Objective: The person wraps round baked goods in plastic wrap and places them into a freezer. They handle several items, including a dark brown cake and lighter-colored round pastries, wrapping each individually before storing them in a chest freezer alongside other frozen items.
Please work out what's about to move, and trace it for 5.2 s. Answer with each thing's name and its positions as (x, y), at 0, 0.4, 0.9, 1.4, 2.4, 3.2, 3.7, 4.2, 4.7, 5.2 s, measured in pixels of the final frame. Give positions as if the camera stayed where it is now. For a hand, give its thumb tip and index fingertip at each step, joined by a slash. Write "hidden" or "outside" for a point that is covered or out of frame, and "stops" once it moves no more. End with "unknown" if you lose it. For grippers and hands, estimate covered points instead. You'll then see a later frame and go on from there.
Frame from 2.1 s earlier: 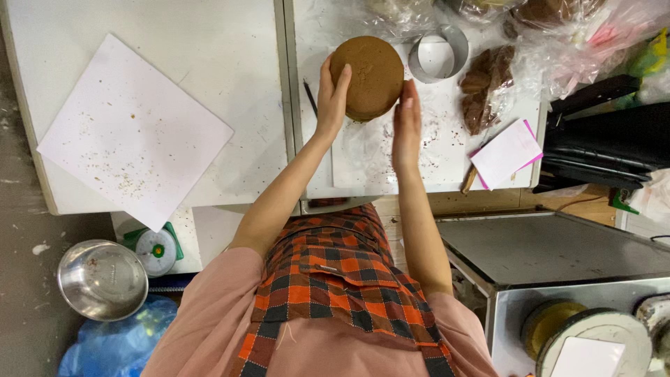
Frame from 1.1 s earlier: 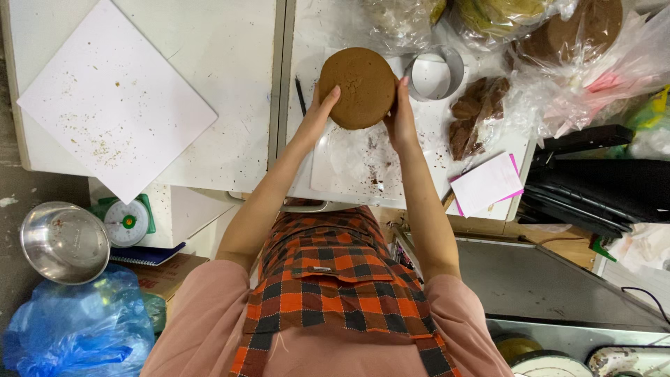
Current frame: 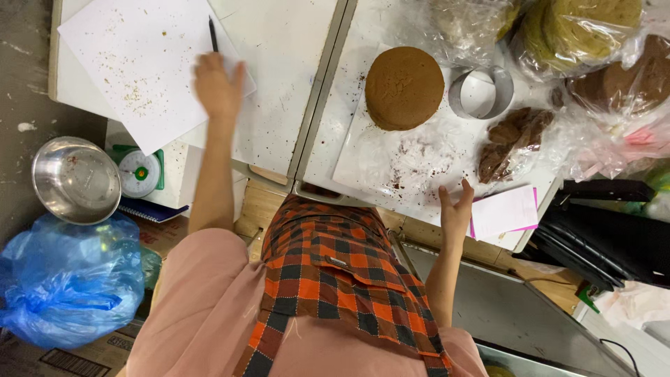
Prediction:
stack of unwrapped brown cake rounds: (404, 88) (404, 88) (318, 45) (256, 15) outside outside stops
white board with dark crumbs: (408, 159) (391, 148) (315, 101) (269, 45) (225, 16) (236, 22) stops
large white board with pale crumbs: (152, 58) (152, 58) (152, 58) (108, 15) outside (83, 32) stops
black pen: (214, 38) (151, 20) stops
metal cake ring: (481, 93) (481, 93) (379, 46) outside outside outside stops
plastic-covered stack of dark and green cake layers: (469, 23) (469, 23) (469, 23) (469, 23) (469, 23) (469, 23) (469, 23) outside (405, 68) (265, 121)
left hand: (241, 68)/(225, 64) (335, 134)/(336, 138) (273, 112)/(270, 109) (177, 98)/(185, 97) (63, 56)/(61, 57) (182, 82)/(145, 71) outside outside (384, 91)/(356, 75) (301, 126)/(296, 99)
right hand: (441, 187)/(464, 179) (445, 183)/(456, 186) (393, 144)/(402, 141) (341, 89)/(357, 71) (265, 71)/(287, 51) (284, 53)/(289, 37) (483, 31)/(475, 39) (515, 7)/(501, 9) (441, 120)/(445, 109) (369, 128)/(377, 119)

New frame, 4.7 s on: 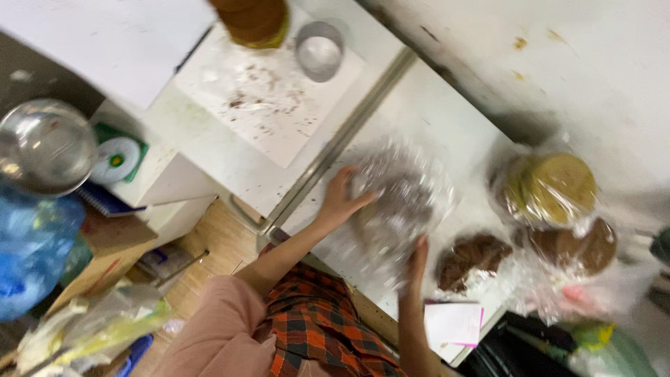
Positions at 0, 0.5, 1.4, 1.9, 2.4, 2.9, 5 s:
plastic-covered stack of dark and green cake layers: (398, 207) (297, 211) (142, 91) (218, 162) (239, 99) (268, 29) (297, 4)
flat brown cake round in plastic wrap: hidden hidden (33, 4) (59, 47) stops
bagged yellow-green cake rounds: (546, 190) (546, 190) (546, 190) (546, 190) (546, 190) (546, 190) outside
left hand: (374, 198)/(354, 168) (285, 202)/(290, 170) (141, 96)/(114, 67) (187, 169)/(194, 129) (131, 138)/(129, 131) (139, 154)/(136, 145) outside
right hand: (417, 237)/(423, 226) (348, 225)/(360, 215) (185, 125)/(219, 119) (275, 181)/(283, 177) (272, 121)/(288, 122) (298, 47)/(332, 57) outside

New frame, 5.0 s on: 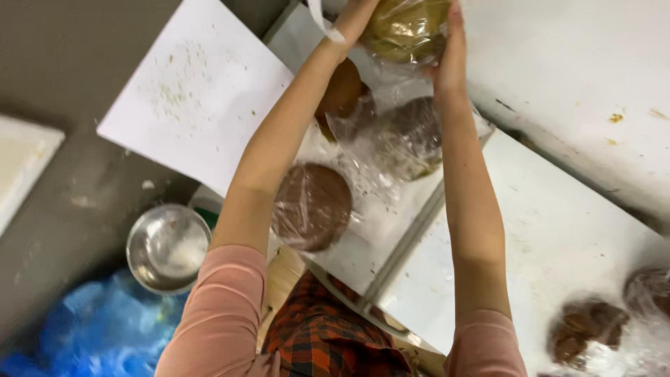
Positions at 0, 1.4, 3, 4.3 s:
bagged yellow-green cake rounds: (408, 26) hidden (429, 98) (429, 98)
bagged brown cake rounds: (651, 293) (651, 293) (359, 44) hidden
left hand: outside (621, 347)/(585, 304) (345, 43)/(323, 49) outside
right hand: (458, 19)/(449, 4) outside (379, 26)/(392, 7) outside

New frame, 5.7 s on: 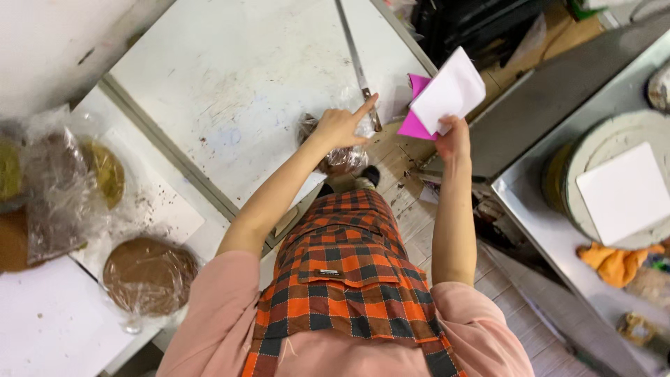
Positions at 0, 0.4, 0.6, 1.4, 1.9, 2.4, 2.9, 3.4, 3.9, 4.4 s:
clear bag of brown cake scraps: (337, 152) (343, 145) (346, 151) (587, 243) (598, 268) outside outside (647, 218) (551, 165) (501, 196)
white and pink paper sheets: (444, 96) (510, 197) (525, 205) outside stops
long knife with wooden handle: (356, 61) (333, 68) (345, 73) (602, 121) outside outside outside outside stops
left hand: (365, 143)/(372, 98) (384, 132)/(372, 108) (389, 119)/(372, 110) (591, 207)/(589, 199) outside/(665, 251) (642, 213)/outside (630, 212)/(639, 183) outside (571, 140)/(560, 99) (493, 148)/(486, 144)
right hand: (444, 120)/(448, 108) (515, 207)/(514, 202) (532, 212)/(533, 205) (608, 257)/(597, 199) (590, 234)/(559, 210) outside (663, 278)/(650, 255) outside/(632, 153) (530, 148)/(510, 136) (493, 190)/(480, 184)

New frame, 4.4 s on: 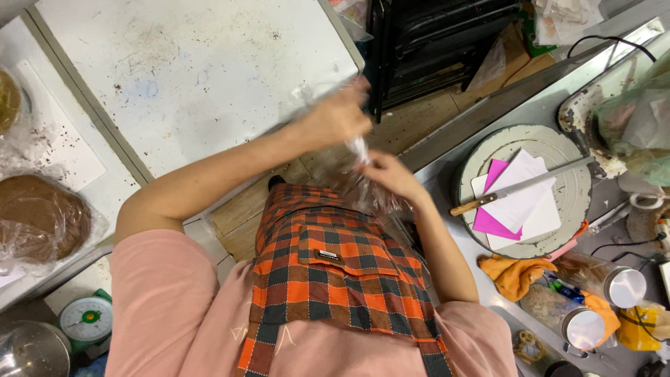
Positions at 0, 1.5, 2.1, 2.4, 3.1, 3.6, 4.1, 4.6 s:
clear bag of brown cake scraps: (361, 178) (377, 172) (392, 160) (394, 131) (395, 145) (391, 154) (397, 163) (389, 170)
left hand: (362, 129)/(355, 124) (386, 152)/(397, 153) (386, 137)/(389, 117) (409, 181)/(393, 154) (389, 172)/(392, 167) (391, 128)/(390, 114) (400, 154)/(408, 147) (401, 151)/(401, 139)
right hand: (359, 172)/(353, 167) (367, 192)/(352, 182) (408, 166)/(434, 138) (408, 157)/(437, 134) (395, 161)/(413, 134) (399, 155)/(420, 146) (416, 148)/(419, 136) (407, 154)/(404, 142)

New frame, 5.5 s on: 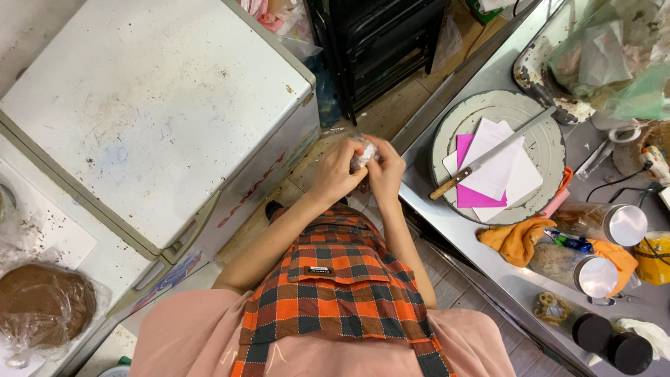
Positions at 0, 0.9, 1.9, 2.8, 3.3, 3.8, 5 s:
clear bag of brown cake scraps: (359, 162) (364, 161) (272, 174) (279, 212) (286, 223) (278, 218) (240, 190)
white chest freezer lid: (157, 110) (157, 110) (157, 110) (167, 138) (142, 143) hidden hidden
left hand: (364, 164)/(357, 152) (360, 141)/(349, 134) (287, 175)/(286, 175) (218, 242)/(197, 236) (167, 231)/(156, 231) unknown
right hand: (369, 154)/(368, 135) (373, 149)/(383, 119) (272, 198)/(280, 173) (283, 202)/(285, 192) (303, 207)/(296, 203) (298, 200)/(318, 183) (239, 173)/(239, 164)

